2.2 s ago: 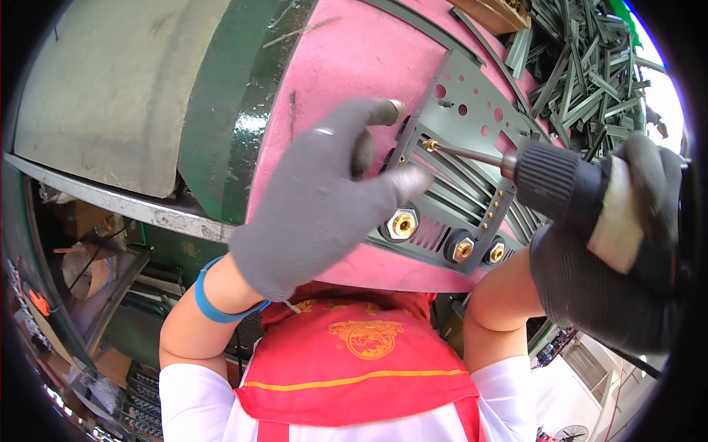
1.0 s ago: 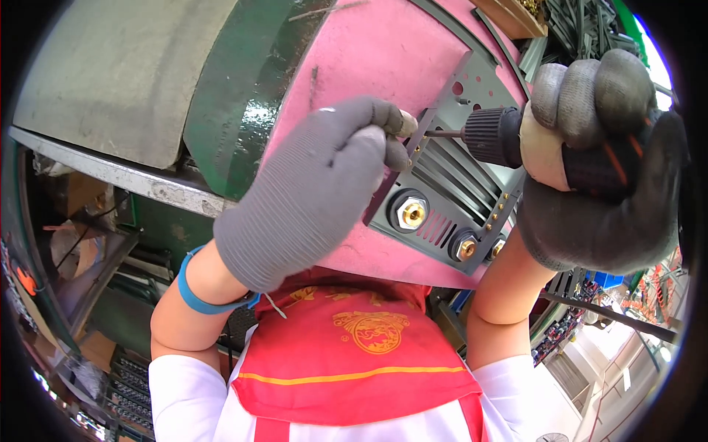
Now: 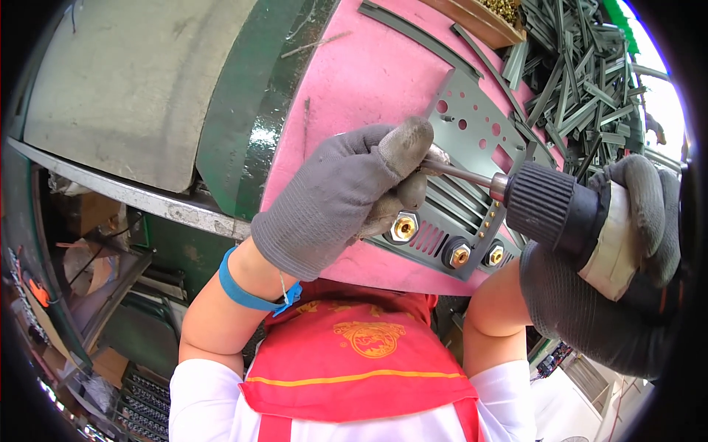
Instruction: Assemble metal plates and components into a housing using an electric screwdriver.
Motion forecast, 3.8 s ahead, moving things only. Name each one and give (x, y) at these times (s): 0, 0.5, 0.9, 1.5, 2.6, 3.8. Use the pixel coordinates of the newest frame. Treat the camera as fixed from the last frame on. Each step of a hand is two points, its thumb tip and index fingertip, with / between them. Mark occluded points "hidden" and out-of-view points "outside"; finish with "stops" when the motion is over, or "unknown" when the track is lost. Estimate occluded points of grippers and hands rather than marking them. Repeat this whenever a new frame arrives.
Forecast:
electric screwdriver: hidden hidden hidden (595, 229) (586, 279) (574, 247)
gray vented metal panel with brass sockets: (459, 179) (457, 177) (454, 176) (386, 139) stops
small brass screw: hidden hidden hidden hidden (517, 230) (510, 216)
left hand: (420, 111)/(443, 173) (408, 179)/(408, 119) (408, 172)/(407, 123) (311, 94)/(292, 75) (534, 201)/(517, 234) (481, 237)/(483, 195)

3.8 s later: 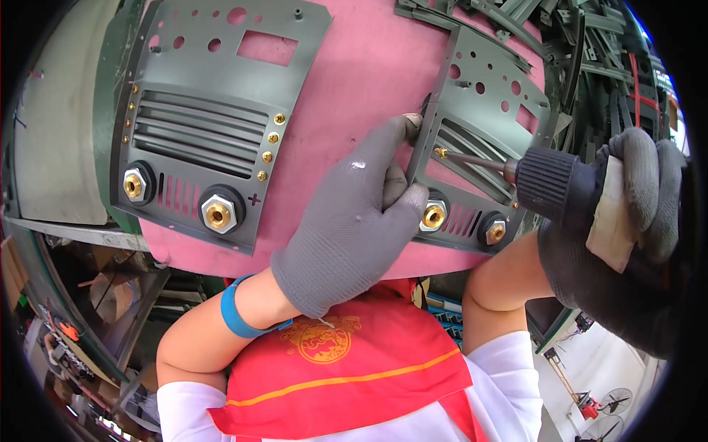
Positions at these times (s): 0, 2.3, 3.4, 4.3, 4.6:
electric screwdriver: (575, 191) (582, 247) (576, 164) (516, 146) (510, 148)
left hand: (412, 193)/(411, 131) (425, 118)/(442, 177) (416, 184)/(410, 111) (417, 182)/(415, 135) (374, 155)/(403, 134)

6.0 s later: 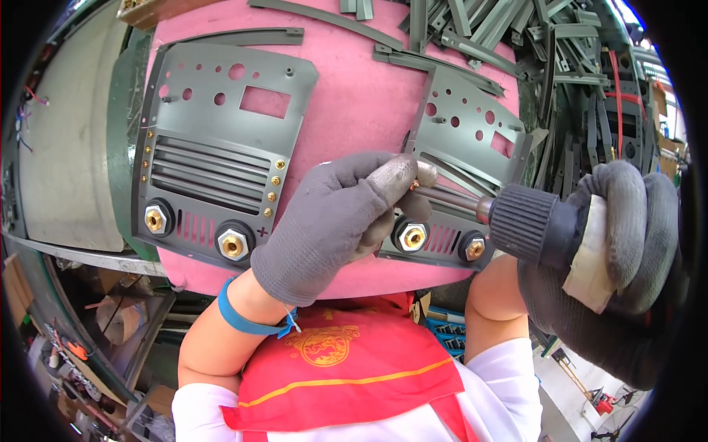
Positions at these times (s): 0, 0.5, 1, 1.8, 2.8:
electric screwdriver: (553, 230) (562, 224) (528, 165) (473, 165) (567, 229)
small brass screw: (414, 186) (425, 180) (424, 152) hidden hidden
left hand: (401, 152)/(422, 168) (421, 171)/(425, 159) (404, 193)/(400, 140) (386, 190)/(387, 165) (399, 129)/(436, 185)
right hand: (656, 337)/(649, 250) (652, 341)/(646, 267) (657, 250)/(636, 199) (655, 199)/(614, 193) unknown

